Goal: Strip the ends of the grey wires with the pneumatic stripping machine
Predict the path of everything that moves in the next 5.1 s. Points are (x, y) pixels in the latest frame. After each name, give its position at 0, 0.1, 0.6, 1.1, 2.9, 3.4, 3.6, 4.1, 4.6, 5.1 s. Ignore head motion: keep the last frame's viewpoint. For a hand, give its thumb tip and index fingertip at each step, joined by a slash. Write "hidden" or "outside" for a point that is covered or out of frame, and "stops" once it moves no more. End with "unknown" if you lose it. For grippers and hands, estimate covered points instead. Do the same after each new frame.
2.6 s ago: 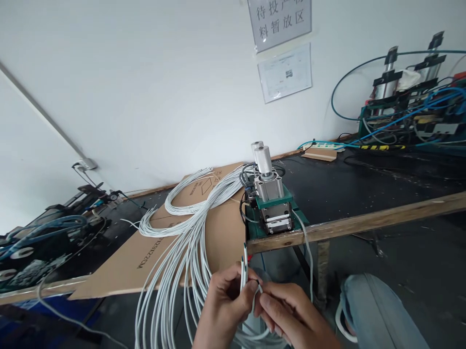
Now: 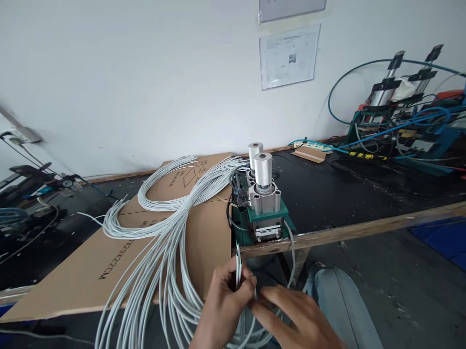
grey wire: (254, 296) (255, 294) (251, 286) (271, 267) (269, 262) (278, 300) (279, 332) hidden hidden hidden
grey wire: hidden hidden hidden hidden hidden hidden hidden (254, 290) (254, 301) (250, 325)
grey wire: (238, 267) (238, 267) (232, 264) (227, 248) (227, 249) (236, 267) (240, 274) (246, 279) (231, 274) (241, 299)
left hand: (256, 273)/(248, 290) (255, 270)/(249, 288) (251, 266)/(248, 283) (241, 251)/(242, 269) (239, 255)/(245, 266) unknown
right hand: (259, 343)/(249, 305) (257, 328)/(246, 304) (262, 316)/(241, 297) (276, 267)/(267, 252) (275, 255)/(266, 243) (285, 300)/(273, 286) (287, 334)/(273, 330) (260, 299)/(249, 295) (260, 297)/(249, 302) (250, 323)/(244, 339)

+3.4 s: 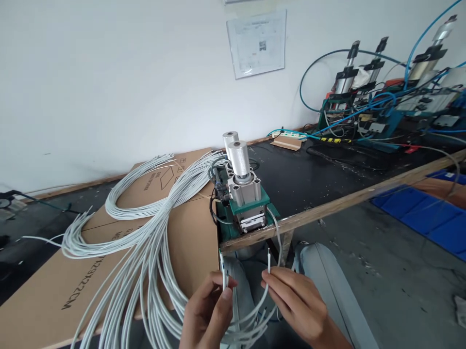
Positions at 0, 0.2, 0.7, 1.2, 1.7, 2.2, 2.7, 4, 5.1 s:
grey wire: (267, 286) (271, 315) hidden hidden hidden hidden hidden hidden hidden
grey wire: hidden hidden (243, 282) (243, 293) (242, 317) (241, 330) (248, 326) (247, 301) (256, 244)
grey wire: (222, 263) (227, 270) (233, 273) (218, 271) (230, 294) (223, 300) (211, 309) (216, 305) (222, 252)
right hand: (274, 284)/(261, 274) (277, 315)/(265, 315) (248, 289)/(238, 288) (249, 287)/(239, 294) (241, 316)/(237, 332) (245, 327)/(245, 347) (246, 321)/(241, 340) (249, 290)/(242, 305) (259, 242)/(249, 237)

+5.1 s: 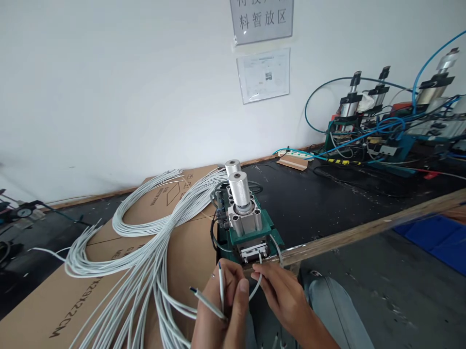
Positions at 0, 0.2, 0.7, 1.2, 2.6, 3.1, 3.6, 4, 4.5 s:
grey wire: (258, 279) (257, 276) (255, 275) (256, 275) outside hidden hidden hidden hidden
grey wire: hidden hidden hidden hidden hidden (224, 328) (244, 324) (250, 338) outside
grey wire: (221, 289) (219, 287) (219, 295) (218, 296) hidden (217, 335) (230, 333) (205, 319) outside
left hand: (240, 275)/(230, 307) (241, 272)/(230, 305) (240, 281)/(231, 313) (238, 303)/(228, 317) unknown
right hand: (262, 277)/(251, 269) (259, 271)/(250, 264) (258, 267)/(248, 266) (257, 267)/(248, 267) outside unknown

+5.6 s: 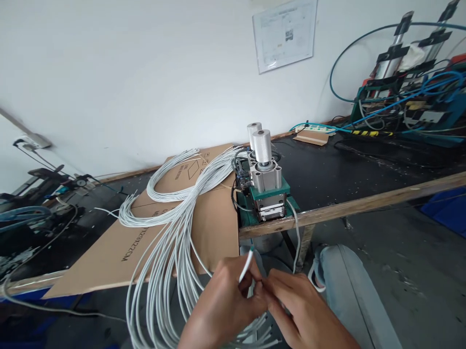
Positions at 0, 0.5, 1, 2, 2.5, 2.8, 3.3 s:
grey wire: (261, 286) (259, 281) (258, 277) (260, 277) (268, 281) (267, 275) (271, 241)
grey wire: (246, 267) (226, 266) (223, 273) (228, 275) (236, 253) (235, 245) (212, 241)
left hand: (254, 289)/(257, 288) (261, 270)/(256, 285) (259, 267)/(255, 286) (261, 265)/(256, 283) (274, 260)/(268, 279) (271, 246)/(264, 266) (243, 225)/(238, 224)
right hand: (265, 290)/(263, 308) (257, 279)/(255, 312) (255, 278)/(253, 310) (258, 274)/(251, 303) (266, 272)/(253, 295) (283, 291)/(266, 278) (276, 240)/(267, 229)

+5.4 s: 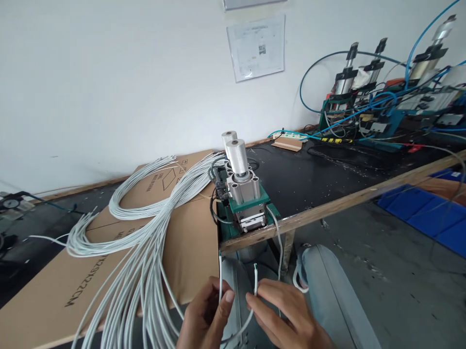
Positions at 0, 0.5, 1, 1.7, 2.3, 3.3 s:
grey wire: (255, 291) (259, 312) hidden hidden hidden hidden
grey wire: hidden (226, 280) (249, 285) (243, 297) (241, 306) (257, 314)
right hand: (262, 310)/(247, 301) (264, 336)/(248, 326) (266, 325)/(250, 321) (243, 306)/(251, 328) (239, 311)/(242, 333) (255, 315)/(261, 337)

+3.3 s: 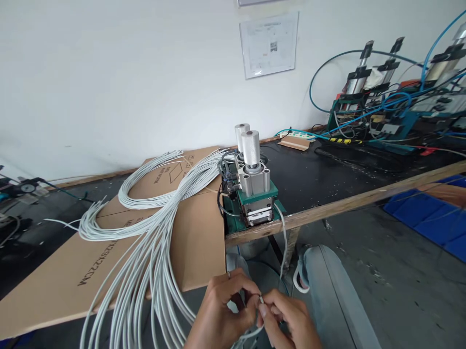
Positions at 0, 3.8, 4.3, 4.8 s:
grey wire: (261, 303) (259, 247) (264, 252) hidden
right hand: (259, 304)/(264, 327) (262, 230)/(252, 222) (266, 244)/(256, 235) (227, 344)/(230, 283)

